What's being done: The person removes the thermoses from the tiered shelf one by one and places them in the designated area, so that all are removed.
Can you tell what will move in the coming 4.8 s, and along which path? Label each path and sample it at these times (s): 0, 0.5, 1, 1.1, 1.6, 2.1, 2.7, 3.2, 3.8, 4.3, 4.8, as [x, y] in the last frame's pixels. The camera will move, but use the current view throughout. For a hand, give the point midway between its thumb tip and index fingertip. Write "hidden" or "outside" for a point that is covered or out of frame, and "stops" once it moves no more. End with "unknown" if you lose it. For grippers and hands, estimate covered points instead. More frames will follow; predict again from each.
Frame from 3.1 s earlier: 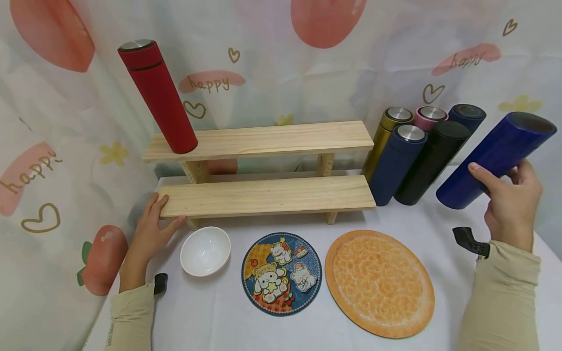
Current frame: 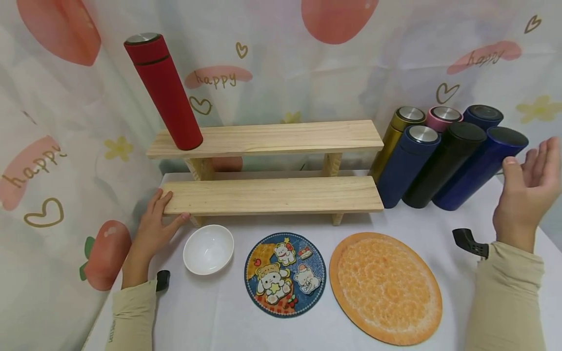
right hand: [539, 151] [538, 141] [499, 137] [487, 137] [429, 144] [373, 146] [316, 145] [284, 139] [250, 126] [222, 111] [200, 107]

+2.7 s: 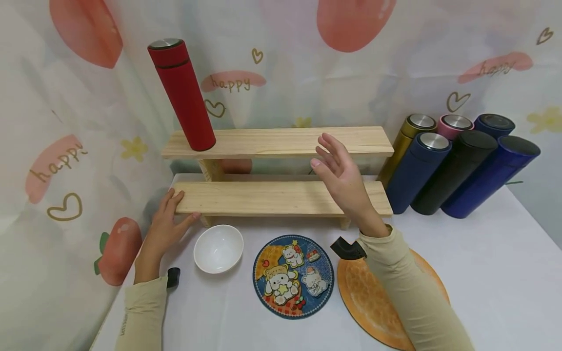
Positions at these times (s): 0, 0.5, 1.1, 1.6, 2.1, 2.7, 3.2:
right hand: [328, 149] [297, 142] [264, 129] [238, 114] [216, 110] [203, 98] unknown

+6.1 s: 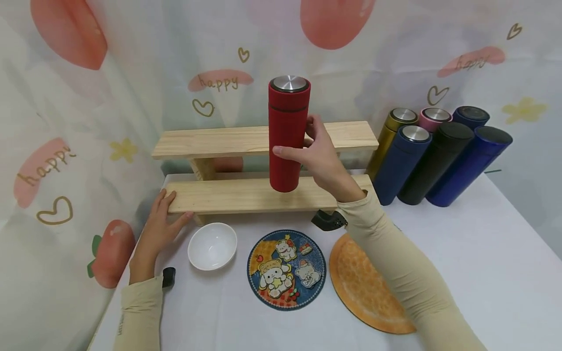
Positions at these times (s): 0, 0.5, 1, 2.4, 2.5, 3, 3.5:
red thermos: [287, 134] [317, 143] [343, 149] [407, 161] [412, 162] [423, 172] hidden
right hand: [295, 131] [324, 141] [351, 144] [412, 157] [417, 158] [429, 169] unknown

